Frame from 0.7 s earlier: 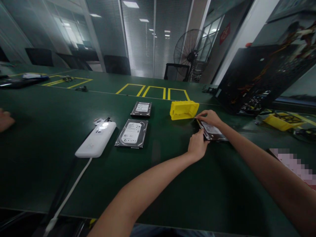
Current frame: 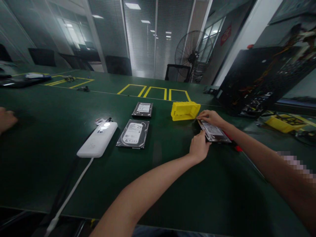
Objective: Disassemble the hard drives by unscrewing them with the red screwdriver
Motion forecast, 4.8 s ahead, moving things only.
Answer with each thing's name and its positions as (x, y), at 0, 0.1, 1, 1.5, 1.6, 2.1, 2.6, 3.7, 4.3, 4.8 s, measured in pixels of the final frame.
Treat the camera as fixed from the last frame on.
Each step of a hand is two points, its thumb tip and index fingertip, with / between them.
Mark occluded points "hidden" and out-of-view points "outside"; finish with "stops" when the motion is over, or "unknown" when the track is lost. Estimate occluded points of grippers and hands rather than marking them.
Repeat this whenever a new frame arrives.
right hand: (198, 119)/(195, 120) (197, 119)/(195, 120) (195, 118)/(195, 120) (193, 118)/(196, 119) (194, 118)/(196, 119) (195, 119)/(194, 119) (187, 114)/(188, 114) (210, 119)/(214, 121) (212, 119)/(213, 120) (217, 121)/(217, 119)

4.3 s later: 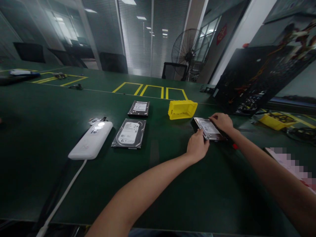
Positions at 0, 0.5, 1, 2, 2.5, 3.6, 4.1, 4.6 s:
red and black screwdriver: (236, 146) (236, 146) hidden hidden (231, 101) (227, 99) stops

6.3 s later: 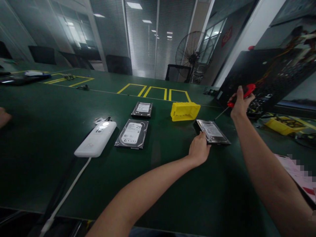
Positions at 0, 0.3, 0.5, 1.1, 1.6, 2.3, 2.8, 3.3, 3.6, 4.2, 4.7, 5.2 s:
red and black screwdriver: (233, 103) (233, 103) (233, 103) (241, 99) (223, 106) (245, 126) (237, 132) (229, 145) stops
left hand: (208, 145)/(209, 133) (208, 145)/(208, 133) (208, 145)/(208, 133) (211, 141)/(204, 129) (204, 131)/(204, 131) (185, 110)/(187, 112) (186, 120)/(184, 121) (184, 131)/(187, 132) (184, 132)/(185, 133) (183, 130)/(189, 125) (184, 115)/(189, 112) (181, 113)/(182, 113)

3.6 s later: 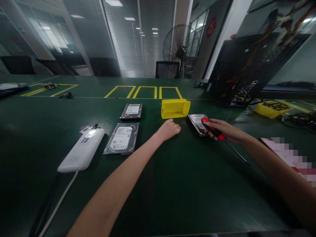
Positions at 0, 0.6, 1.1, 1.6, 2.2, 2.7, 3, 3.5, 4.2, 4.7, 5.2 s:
red and black screwdriver: (220, 136) (220, 135) (221, 136) (221, 136) (221, 136) (228, 126) (229, 89) (208, 99) (205, 100) (202, 100) (204, 99)
left hand: (175, 129)/(177, 129) (174, 127)/(179, 121) (173, 112)/(179, 108) (171, 110)/(172, 110) (169, 108)/(170, 111) (183, 121)/(182, 127) (194, 128)/(192, 127) (191, 127)/(190, 123) stops
right hand: (204, 123)/(202, 126) (205, 123)/(203, 128) (204, 123)/(202, 126) (204, 124)/(202, 126) (204, 125)/(202, 126) (218, 105)/(214, 111) (236, 57)/(232, 70) (211, 74)/(213, 82) (208, 77)/(211, 84) (208, 72)/(204, 79) (214, 72)/(206, 85)

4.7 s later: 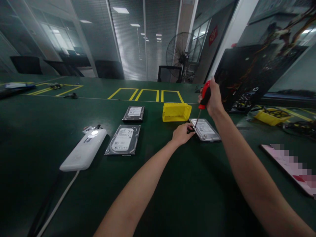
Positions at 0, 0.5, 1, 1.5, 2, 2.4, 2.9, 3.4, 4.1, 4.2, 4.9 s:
red and black screwdriver: (203, 105) (205, 104) (205, 105) (214, 103) (228, 121) (228, 144) (214, 130) stops
left hand: (194, 133)/(192, 126) (193, 133)/(192, 128) (193, 129)/(193, 128) (193, 129)/(193, 128) (194, 127)/(193, 127) stops
right hand: (209, 79)/(206, 85) (216, 79)/(208, 90) (210, 79)/(208, 88) (228, 75)/(213, 83) (228, 99)/(220, 105) (209, 123)/(208, 131) (206, 129)/(209, 128) (205, 130)/(208, 129) stops

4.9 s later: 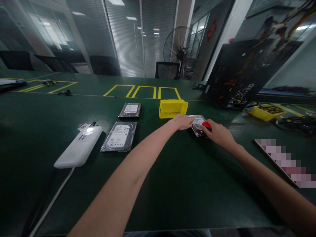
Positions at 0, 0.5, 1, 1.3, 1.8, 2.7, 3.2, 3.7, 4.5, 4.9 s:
red and black screwdriver: (207, 126) (208, 126) (208, 126) (207, 126) (224, 106) (203, 102) (203, 102) (202, 103) (206, 100) (206, 99)
left hand: (192, 124)/(190, 123) (190, 124)/(192, 121) (191, 125)/(190, 123) (193, 125)/(191, 122) (185, 123)/(185, 122) (187, 129)/(188, 124) (187, 129)/(188, 124) (187, 129)/(188, 124) (187, 127)/(187, 124) (187, 122)/(184, 124)
right hand: (200, 127)/(203, 126) (200, 127)/(203, 126) (200, 127)/(203, 127) (200, 127)/(203, 127) (224, 80)/(222, 88) (218, 78)/(208, 81) (218, 78)/(206, 81) (216, 78)/(207, 82) (233, 74)/(213, 78) (235, 72)/(217, 75)

